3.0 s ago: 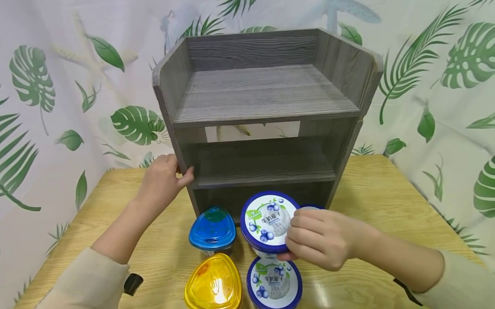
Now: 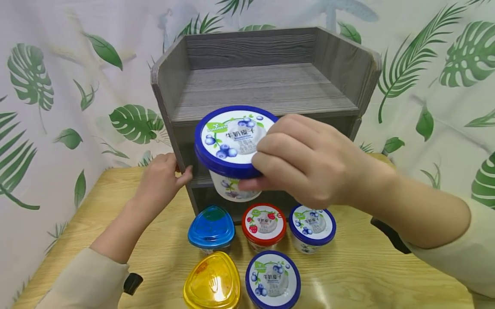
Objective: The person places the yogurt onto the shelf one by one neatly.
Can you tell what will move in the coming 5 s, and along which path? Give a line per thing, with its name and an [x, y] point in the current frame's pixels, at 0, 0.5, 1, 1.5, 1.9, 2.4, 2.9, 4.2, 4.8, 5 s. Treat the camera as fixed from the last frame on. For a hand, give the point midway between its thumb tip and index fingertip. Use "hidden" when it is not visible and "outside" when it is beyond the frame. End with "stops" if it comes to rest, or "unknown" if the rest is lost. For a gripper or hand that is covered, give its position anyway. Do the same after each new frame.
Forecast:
blueberry yogurt cup with blue lid: hidden hidden [224, 96] [223, 91] [221, 90] [222, 90] [221, 87] [217, 79] stops

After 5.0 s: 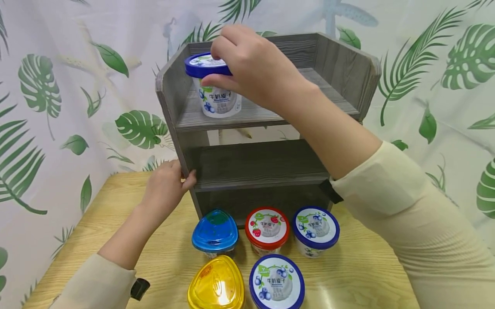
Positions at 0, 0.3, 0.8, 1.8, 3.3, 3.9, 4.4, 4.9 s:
right hand: [221, 77] [228, 81] [231, 102] [250, 130] [275, 168] [280, 183] [286, 197] [296, 210]

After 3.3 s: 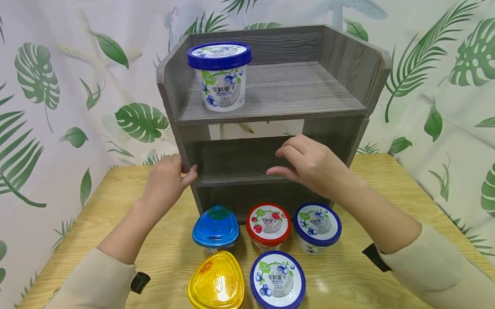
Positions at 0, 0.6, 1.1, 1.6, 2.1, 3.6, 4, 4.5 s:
right hand: [279, 165] [284, 180] [289, 194] [299, 207] [309, 220] [330, 238] [327, 239] [326, 240]

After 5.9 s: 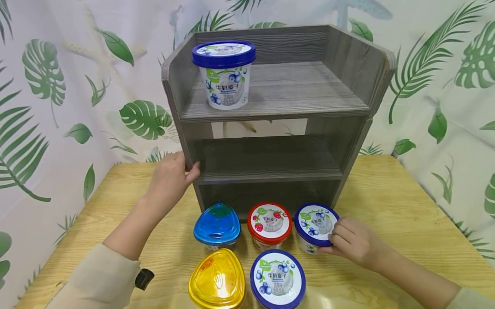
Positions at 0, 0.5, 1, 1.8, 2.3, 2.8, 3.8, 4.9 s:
blueberry yogurt cup with blue lid: [316, 227] [316, 232] [319, 228] [322, 220] [324, 217] [327, 211] [327, 198] [338, 169]
right hand: [326, 239] [327, 244] [330, 240] [332, 234] [334, 232] [336, 228] [339, 215] [355, 186]

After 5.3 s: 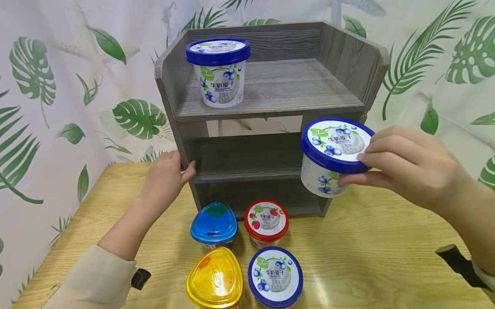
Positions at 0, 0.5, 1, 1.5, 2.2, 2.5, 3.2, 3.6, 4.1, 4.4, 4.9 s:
blueberry yogurt cup with blue lid: [336, 156] [334, 148] [336, 129] [335, 105] [333, 82] [330, 82] [324, 73] [325, 69] [324, 66] stops
right hand: [356, 173] [368, 162] [371, 142] [361, 115] [363, 92] [348, 86] [339, 71] [338, 68] [335, 63] stops

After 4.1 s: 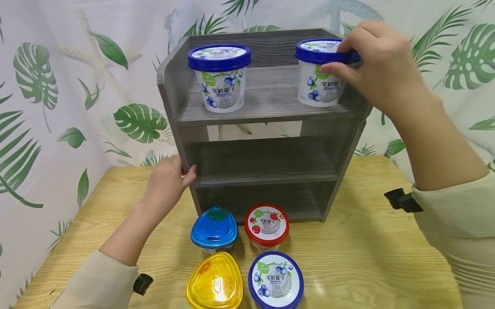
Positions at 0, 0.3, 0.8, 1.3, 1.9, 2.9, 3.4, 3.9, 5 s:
right hand: [334, 69] [335, 68] [334, 67] [333, 68] [327, 86] [312, 137] [305, 167] [299, 193] [294, 232]

